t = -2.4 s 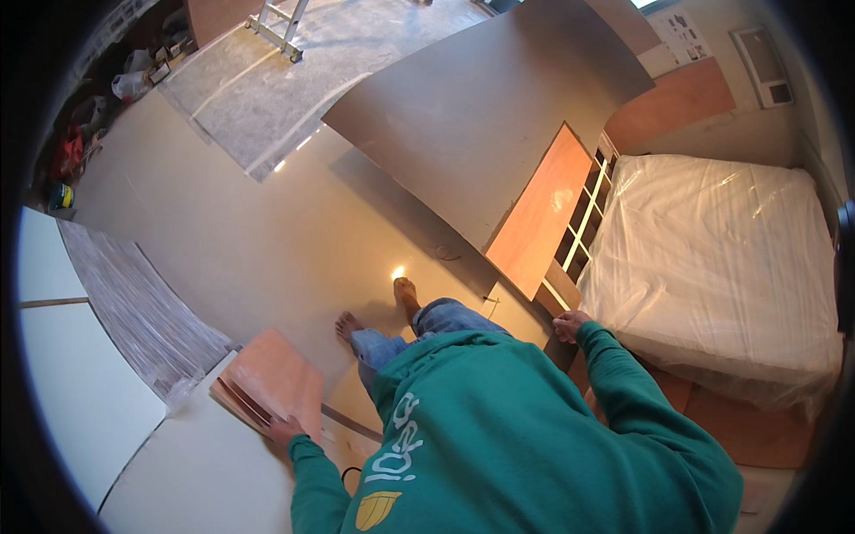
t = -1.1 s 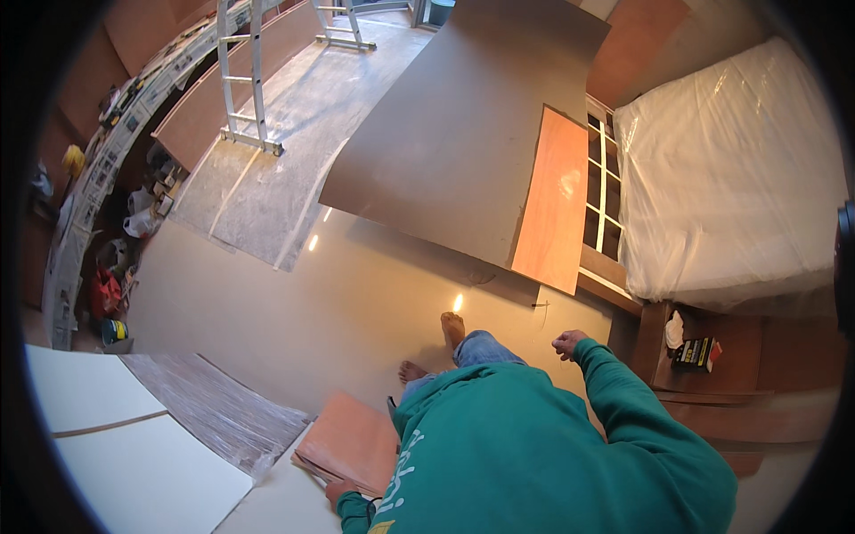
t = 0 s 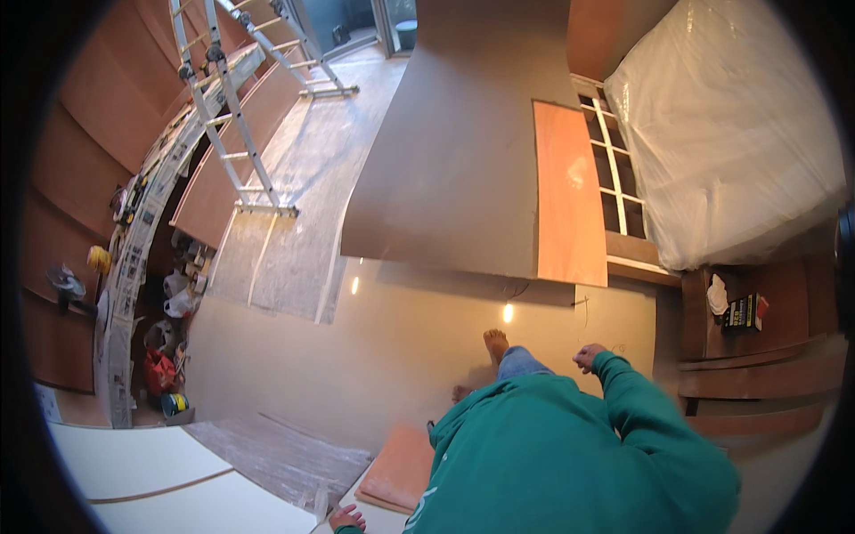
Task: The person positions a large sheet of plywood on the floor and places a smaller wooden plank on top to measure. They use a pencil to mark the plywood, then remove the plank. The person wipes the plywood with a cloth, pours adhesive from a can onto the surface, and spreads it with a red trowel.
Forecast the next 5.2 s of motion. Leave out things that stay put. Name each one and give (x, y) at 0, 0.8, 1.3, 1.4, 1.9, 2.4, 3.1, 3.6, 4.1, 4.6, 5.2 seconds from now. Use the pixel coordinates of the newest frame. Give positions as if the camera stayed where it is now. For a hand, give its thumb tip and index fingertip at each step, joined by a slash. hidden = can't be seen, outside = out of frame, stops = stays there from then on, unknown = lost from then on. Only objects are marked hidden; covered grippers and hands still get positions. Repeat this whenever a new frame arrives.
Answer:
long metal ruler: hidden (331, 352) (334, 255) (341, 268) (499, 172) (673, 211) (671, 408) (584, 464) hidden hidden (698, 398)
left hand: (353, 509)/(353, 499) (346, 384)/(331, 381) (346, 288)/(343, 290) (346, 287)/(350, 292) (515, 175)/(521, 181) (625, 200)/(613, 212) (693, 341)/(680, 349) (582, 312)/(581, 310) (649, 311)/(651, 315) (644, 287)/(647, 286) (652, 309)/(645, 300)
right hand: (573, 358)/(577, 362) (587, 314)/(589, 325) (609, 342)/(612, 345) (603, 347)/(604, 348) (554, 217)/(545, 222) (640, 223)/(621, 232) (645, 427)/(636, 438) (549, 474)/(537, 486) (658, 421)/(648, 434) (671, 399)/(666, 410) (679, 395)/(674, 403)

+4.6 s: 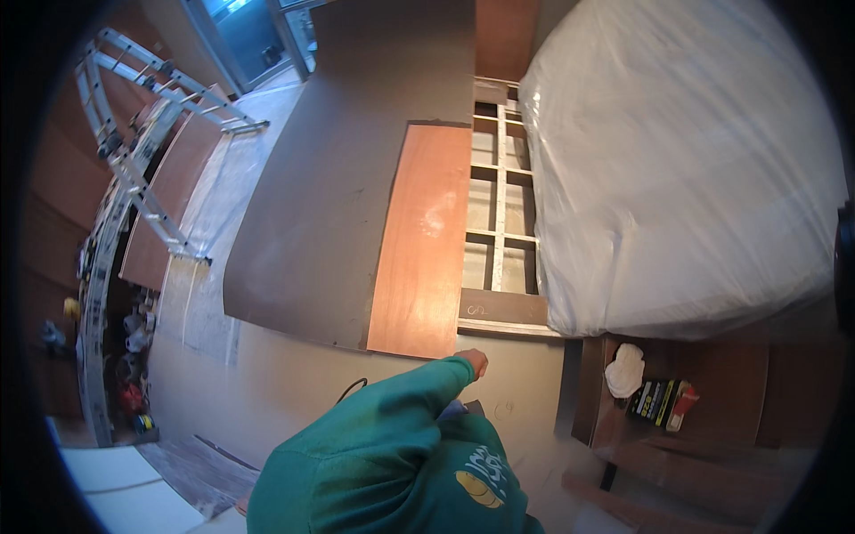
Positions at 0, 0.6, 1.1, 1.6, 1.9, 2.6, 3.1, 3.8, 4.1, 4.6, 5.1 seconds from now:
large brown laminate sheet: (347, 160) (347, 160) (347, 160) (347, 160) (347, 160) (347, 160) (347, 160) (347, 160) (347, 160) (347, 160) (326, 185)
long metal ruler: hidden (578, 487) (597, 484) (621, 395) (622, 387) (622, 396) (623, 402) (623, 402) (623, 402) (623, 402) hidden
left hand: (474, 376)/(479, 375) (488, 400)/(481, 387) (513, 441)/(516, 440) (435, 488)/(424, 487) (428, 518)/(425, 520) (449, 483)/(445, 485) (379, 492)/(373, 491) (275, 439)/(273, 432) (249, 408)/(247, 404) (237, 348)/(238, 349) (266, 342)/(264, 351)
right hand: (523, 490)/(517, 499) (551, 477)/(547, 483) (566, 503)/(561, 507) (601, 422)/(608, 421) (602, 410)/(608, 410) (598, 424)/(603, 428) (578, 429)/(584, 431) (478, 384)/(493, 384) (424, 354)/(427, 356) (402, 353)/(410, 357) (371, 313)/(390, 320)

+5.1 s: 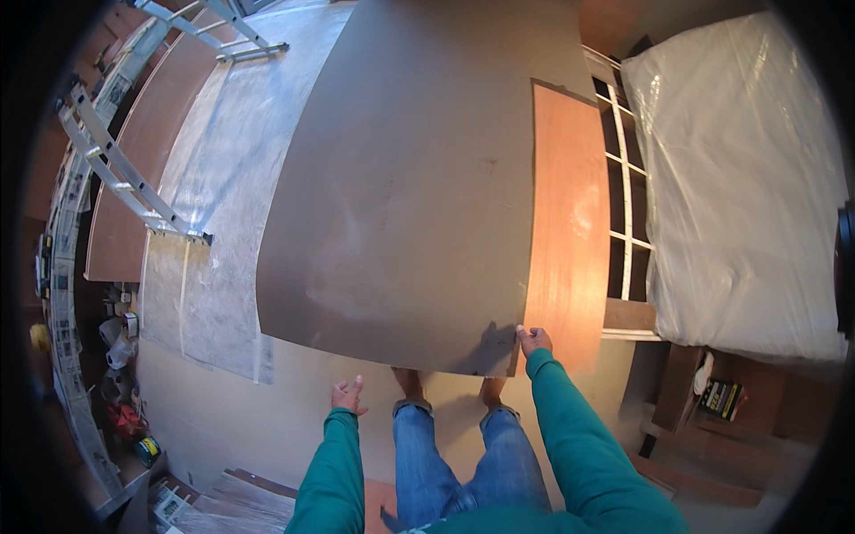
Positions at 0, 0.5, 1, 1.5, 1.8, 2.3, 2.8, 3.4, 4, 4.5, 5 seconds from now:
large brown laminate sheet: (434, 140) (425, 128) (427, 101) (402, 97) (418, 94) (432, 97) (454, 106) (446, 115) (467, 127) (466, 130) (472, 136)
left hand: (360, 379)/(347, 384) (363, 342)/(373, 344) (371, 350)/(364, 356) (348, 341)/(344, 342) (343, 324)/(327, 325) (337, 328)/(331, 341) (347, 338)/(341, 348) (353, 357)/(353, 362) (365, 382)/(363, 385) (378, 380)/(378, 382) (402, 386)/(401, 387)
right hand: (518, 328)/(532, 332) (502, 297)/(519, 302) (524, 285)/(543, 298) (521, 283)/(538, 295) (536, 275)/(551, 280) (528, 278)/(537, 283) (529, 295)/(538, 298) (535, 310)/(543, 313) (545, 336)/(549, 338) (553, 329)/(562, 333) (568, 330)/(578, 333)

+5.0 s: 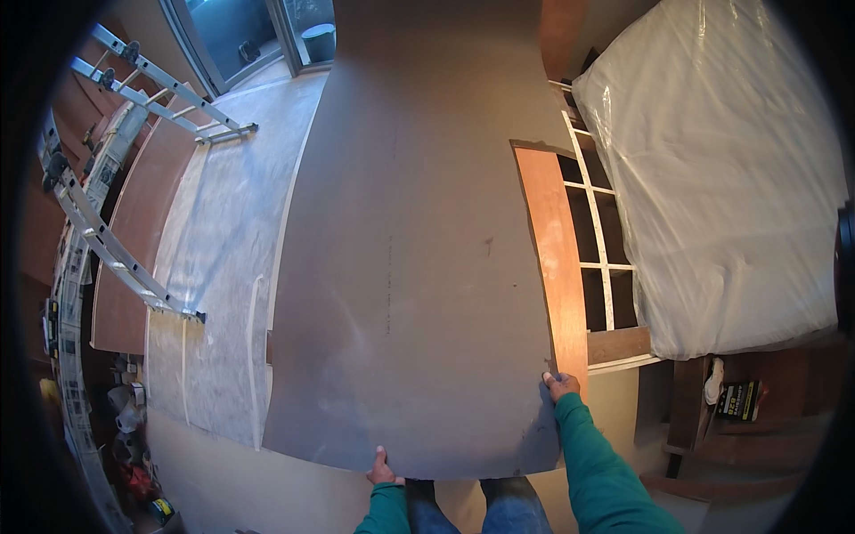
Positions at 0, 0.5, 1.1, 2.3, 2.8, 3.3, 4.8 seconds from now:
large brown laminate sheet: (421, 200) (432, 213) (448, 192) (478, 210) (478, 210) (478, 210) (399, 62)
left hand: (380, 449)/(381, 450) (390, 456)/(389, 461) (405, 435)/(408, 433) (143, 404)/(144, 400) (133, 367)/(134, 368) (157, 166)/(157, 166) outside
right hand: (546, 377)/(561, 378) (549, 388)/(563, 387) (557, 362)/(565, 368) (358, 474)/(371, 482) (288, 335)/(292, 347) (277, 306)/(271, 315) (276, 126)/(270, 132)

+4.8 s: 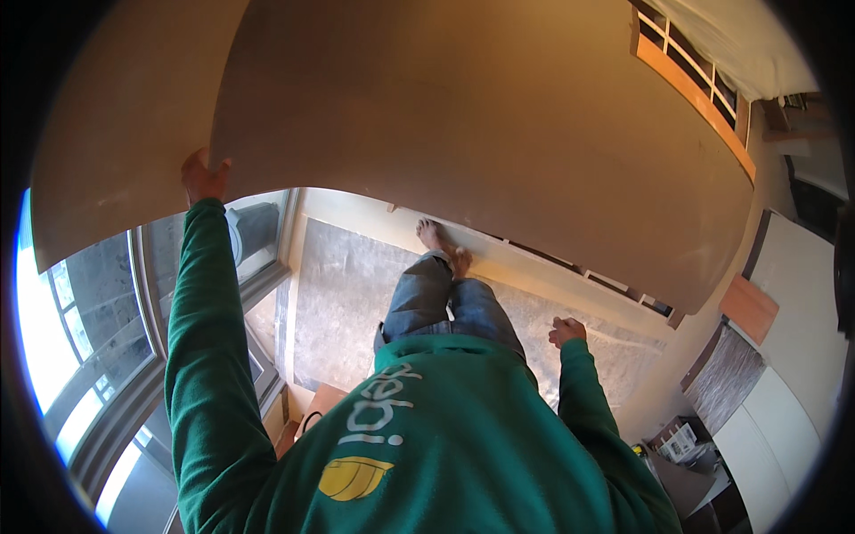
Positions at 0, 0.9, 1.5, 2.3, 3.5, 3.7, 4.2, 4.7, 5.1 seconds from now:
large brown laminate sheet: (494, 120) (523, 87) (513, 96) (483, 52) (573, 81) (572, 70) (555, 32) (560, 45) (573, 54)
left hand: (223, 160)/(205, 147) (242, 143)/(206, 132) (222, 184)/(219, 191) (127, 167)/(169, 153) unknown
right hand: (555, 319)/(555, 325) (515, 294)/(516, 303) (455, 219)/(448, 230) (478, 217)/(470, 226) (554, 244)/(550, 254) (551, 238)/(548, 249) (536, 196)/(524, 213) (539, 200)/(523, 212) (528, 198)/(513, 212)

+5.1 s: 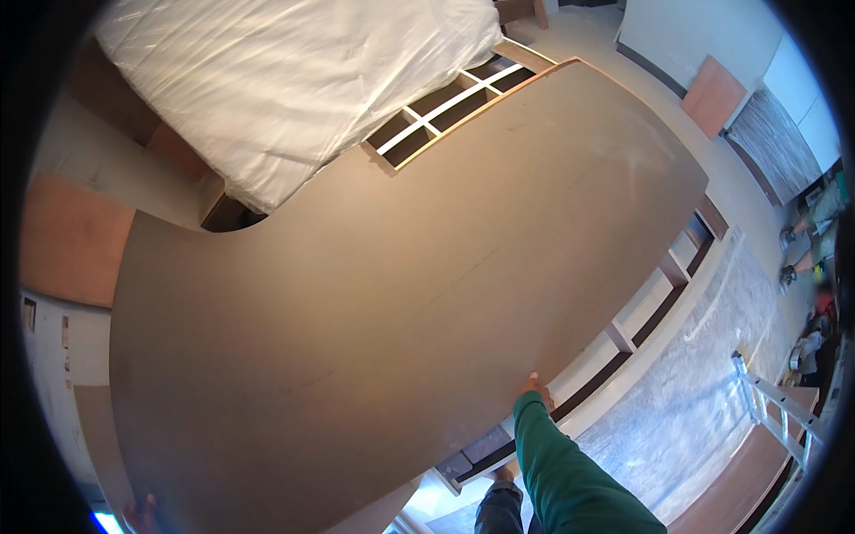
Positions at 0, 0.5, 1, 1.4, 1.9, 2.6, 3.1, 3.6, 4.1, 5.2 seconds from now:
large brown laminate sheet: (394, 287) (397, 283) (398, 283) (516, 214) stops
left hand: (148, 498)/(134, 496) (152, 493)/(137, 493) (163, 497)/(147, 498) (185, 480)/(173, 476) (357, 486)/(347, 471) (466, 521)/(472, 515) (527, 456)/(517, 452) (719, 250)/(709, 242) (721, 222)/(706, 217) (718, 106)/(715, 116)
right hand: (531, 374)/(536, 391) (537, 361)/(539, 377) (529, 361)/(537, 380) (603, 475)/(610, 481) (612, 513)/(611, 525) (660, 371)/(656, 381) (690, 399)/(687, 402) (756, 399)/(747, 408) (800, 347)/(789, 359) (730, 79)/(731, 84)

